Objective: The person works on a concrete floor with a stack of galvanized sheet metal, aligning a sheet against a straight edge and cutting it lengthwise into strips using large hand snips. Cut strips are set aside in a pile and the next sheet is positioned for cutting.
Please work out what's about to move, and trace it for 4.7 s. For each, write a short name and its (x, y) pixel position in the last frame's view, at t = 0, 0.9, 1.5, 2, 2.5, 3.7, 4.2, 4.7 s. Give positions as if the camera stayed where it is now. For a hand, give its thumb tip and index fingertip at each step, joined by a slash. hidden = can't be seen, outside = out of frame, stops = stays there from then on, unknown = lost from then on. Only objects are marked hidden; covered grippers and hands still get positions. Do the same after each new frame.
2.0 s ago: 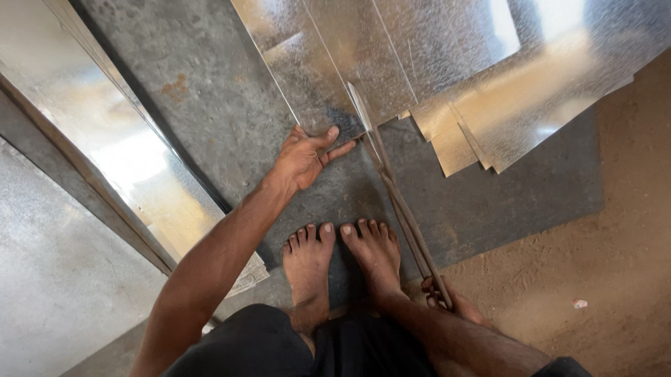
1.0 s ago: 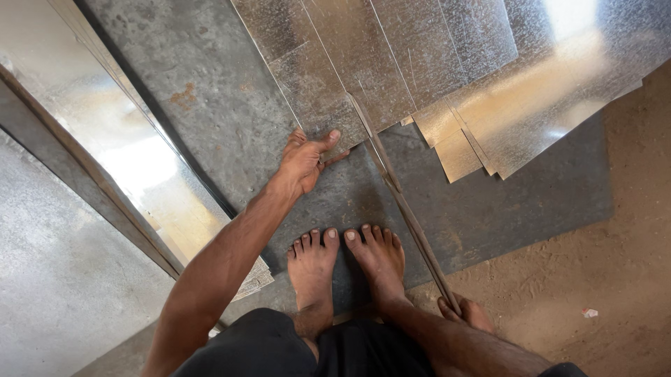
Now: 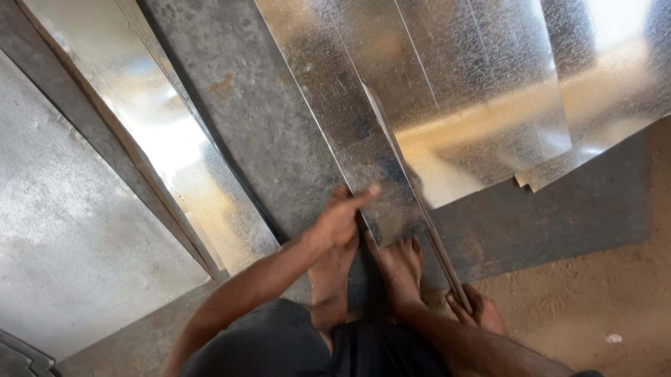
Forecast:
large rusty hand snips: (413, 188) (397, 164) (386, 145) (358, 86) (357, 93) (396, 159) (385, 131) (377, 123)
scribed galvanized metal sheet: (451, 94) (454, 95) (454, 93) (440, 78) (445, 68) (464, 104) (463, 106) (459, 108)
long galvanized metal strip: (351, 136) (348, 132) (332, 116) (320, 113) (310, 147) (357, 171) (359, 182) (348, 173)
left hand: (372, 190)/(375, 187) (375, 192)/(377, 185) (377, 197)/(376, 196) (372, 197)/(379, 196) (303, 173)/(324, 176) (369, 176)/(366, 166) (373, 191)/(371, 185) (374, 194)/(374, 192)
right hand: (448, 295)/(455, 300) (440, 282)/(441, 259) (437, 270)/(439, 260) (416, 216)/(416, 190) (403, 203)/(415, 195) (436, 261)/(440, 248) (439, 247)/(440, 238) (423, 227)/(424, 214)

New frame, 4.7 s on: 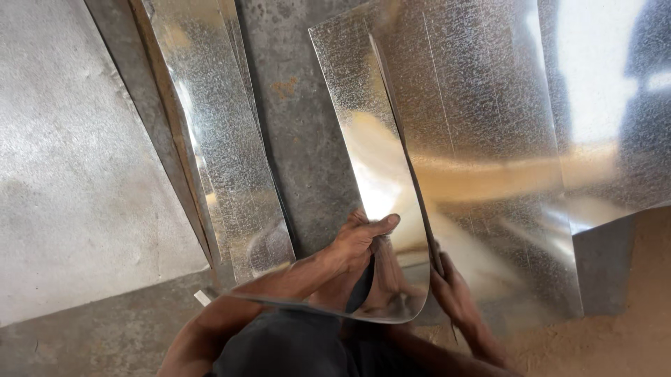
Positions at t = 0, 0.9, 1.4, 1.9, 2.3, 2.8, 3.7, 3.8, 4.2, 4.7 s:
large rusty hand snips: (409, 157) (375, 144) (375, 144) (375, 144) (399, 218) (422, 219) (418, 221) (417, 222) (412, 224) (414, 227)
scribed galvanized metal sheet: (482, 162) (481, 172) (481, 171) (434, 84) (407, 74) (422, 61) (418, 92) (416, 90) (411, 88) (411, 106)
long galvanized metal strip: (388, 194) (225, 121) stops
left hand: (395, 220)/(394, 218) (225, 65)/(205, 57) (273, 130)/(236, 107) (337, 168)/(389, 183) (366, 181)/(365, 171) (381, 121)/(378, 112) (382, 154)/(371, 142) (382, 150)/(375, 140) (382, 148)/(376, 140) (388, 190)/(380, 181)
right hand: (428, 261)/(428, 249) (466, 245)/(494, 228) (568, 241)/(580, 239) (630, 135)/(644, 121) (407, 246)/(428, 227) (404, 287)/(414, 271) (425, 329)/(427, 324) (429, 325)/(431, 319) (422, 327)/(425, 341) (439, 325)/(427, 333)

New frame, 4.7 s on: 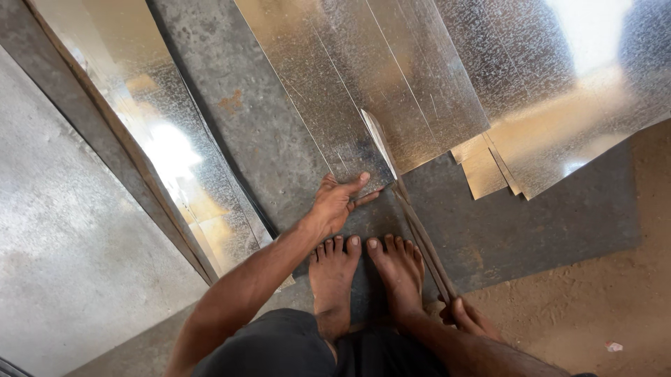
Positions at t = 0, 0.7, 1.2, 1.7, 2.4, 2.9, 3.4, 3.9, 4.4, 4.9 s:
large rusty hand snips: (406, 205) (409, 206) (407, 205) (405, 204) (406, 199) (395, 184) (377, 146) (380, 148) (355, 98) (355, 107)
scribed galvanized metal sheet: (369, 84) (371, 86) (372, 88) (375, 85) (404, 95) (413, 101) (418, 108) (417, 99) (406, 79) (410, 83)
long galvanized metal strip: hidden hidden hidden (333, 120) (330, 123) (336, 132) (337, 141) (326, 126) (330, 125) (321, 136)
left hand: (365, 175)/(358, 167) (353, 160)/(347, 153) (353, 165)/(350, 154) (349, 155)/(345, 149) (349, 160)/(348, 152) (366, 199)/(366, 191) (368, 208)/(369, 202) (371, 201)/(369, 204) (375, 205)/(380, 203) (298, 192)/(315, 188)
right hand: (455, 297)/(445, 307) (450, 307)/(450, 306) (450, 311)/(453, 288) (449, 303)/(460, 319) (448, 303)/(461, 308) (442, 291)/(442, 283) (435, 270)/(436, 245) (437, 267)/(438, 260) (409, 221)/(409, 195) (403, 210)/(414, 204)

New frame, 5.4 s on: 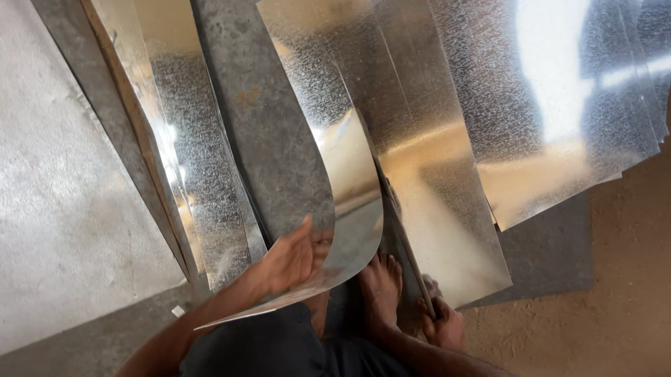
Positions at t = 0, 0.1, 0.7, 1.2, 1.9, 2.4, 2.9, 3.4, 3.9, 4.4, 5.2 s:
large rusty hand snips: (390, 194) (387, 190) (391, 188) (383, 165) (374, 139) (361, 141) (348, 151) (348, 151) (348, 151) (400, 214) (400, 213)
scribed galvanized metal sheet: (425, 147) (425, 147) (429, 147) (425, 152) (428, 159) (425, 175) (426, 173) (436, 155) (323, 94) (347, 55) (357, 100)
long galvanized metal strip: (351, 173) (353, 175) (365, 191) (366, 195) (360, 195) (303, 161) (191, 130) (190, 139) stops
left hand: (310, 213)/(347, 235) (324, 191)/(350, 200) (362, 198)/(362, 188) (365, 209)/(367, 203) (369, 228)/(372, 228) (304, 146)/(297, 154) (177, 91)/(138, 82) (350, 247)/(364, 234) (315, 175)/(321, 166) (335, 92)/(328, 86) (350, 150)/(348, 141)
right hand: (419, 303)/(427, 305) (420, 303)/(428, 303) (416, 292)/(420, 288) (416, 275)/(417, 270) (405, 248)/(409, 239) (384, 240)/(402, 235) (451, 258)/(498, 233) (514, 219)/(513, 233) (405, 236)/(415, 221) (387, 266)/(399, 258) (431, 309)/(430, 304)

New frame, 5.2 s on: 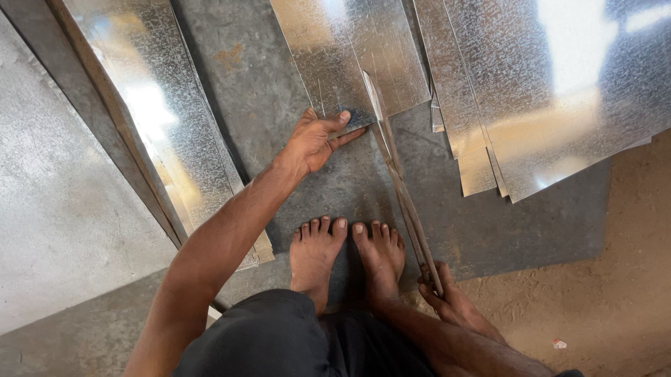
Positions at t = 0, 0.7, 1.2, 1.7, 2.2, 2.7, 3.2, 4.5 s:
large rusty hand snips: (401, 183) (398, 183) (396, 180) (396, 171) (394, 162) (380, 118) (379, 126) (390, 146)
scribed galvanized metal sheet: (354, 54) (347, 47) (352, 72) (379, 83) (395, 88) (400, 90) (393, 86) (407, 107)
long galvanized metal strip: hidden hidden (325, 81) (335, 103) (342, 110) (344, 118) (338, 109) (347, 144)
left hand: (347, 114)/(345, 104) (345, 112)/(336, 100) (360, 159)/(358, 153) (358, 163)/(360, 162) (370, 189)/(373, 185) (368, 191)/(373, 184) (365, 191)/(369, 188) (294, 213)/(342, 232)
right hand: (430, 279)/(429, 273) (421, 280)/(425, 289) (419, 276)/(428, 293) (421, 268)/(431, 280) (422, 264)/(425, 267) (418, 249)/(421, 221) (412, 247)/(411, 238) (423, 255)/(433, 259)

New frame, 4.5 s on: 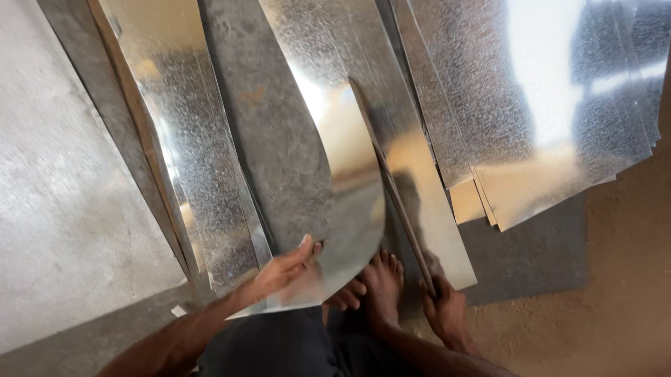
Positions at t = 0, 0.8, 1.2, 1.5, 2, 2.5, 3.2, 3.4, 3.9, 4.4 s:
large rusty hand snips: (388, 178) (394, 180) (393, 174) (381, 149) (373, 123) (352, 129) (345, 144) stops
scribed galvanized metal sheet: (404, 141) (412, 149) (411, 148) (409, 147) (406, 152) (404, 163) (403, 140) (380, 100) (193, 160) (203, 127)
long galvanized metal strip: (354, 168) (371, 189) (370, 189) (367, 190) (365, 192) (254, 154) (180, 140) (180, 140) hidden hidden
scribed galvanized metal sheet: (535, 99) (535, 99) (535, 99) (535, 99) (535, 99) (535, 99) (535, 99) (535, 99) (535, 99) (624, 141)
left hand: (304, 230)/(346, 251) (369, 198)/(370, 191) (370, 197)/(370, 191) (370, 208)/(371, 200) (372, 220)/(374, 209) (243, 95)/(237, 107) (271, 150)/(235, 119) (361, 233)/(352, 184) (202, 182)/(183, 172) (281, 178)/(269, 155)
right hand: (420, 283)/(430, 288) (423, 290)/(430, 291) (421, 280)/(423, 280) (413, 258)/(417, 243) (408, 229)/(410, 215) (386, 246)/(406, 233) (460, 224)/(465, 230) (427, 197)/(426, 176) (534, 174)/(579, 179) (602, 193)/(603, 204)

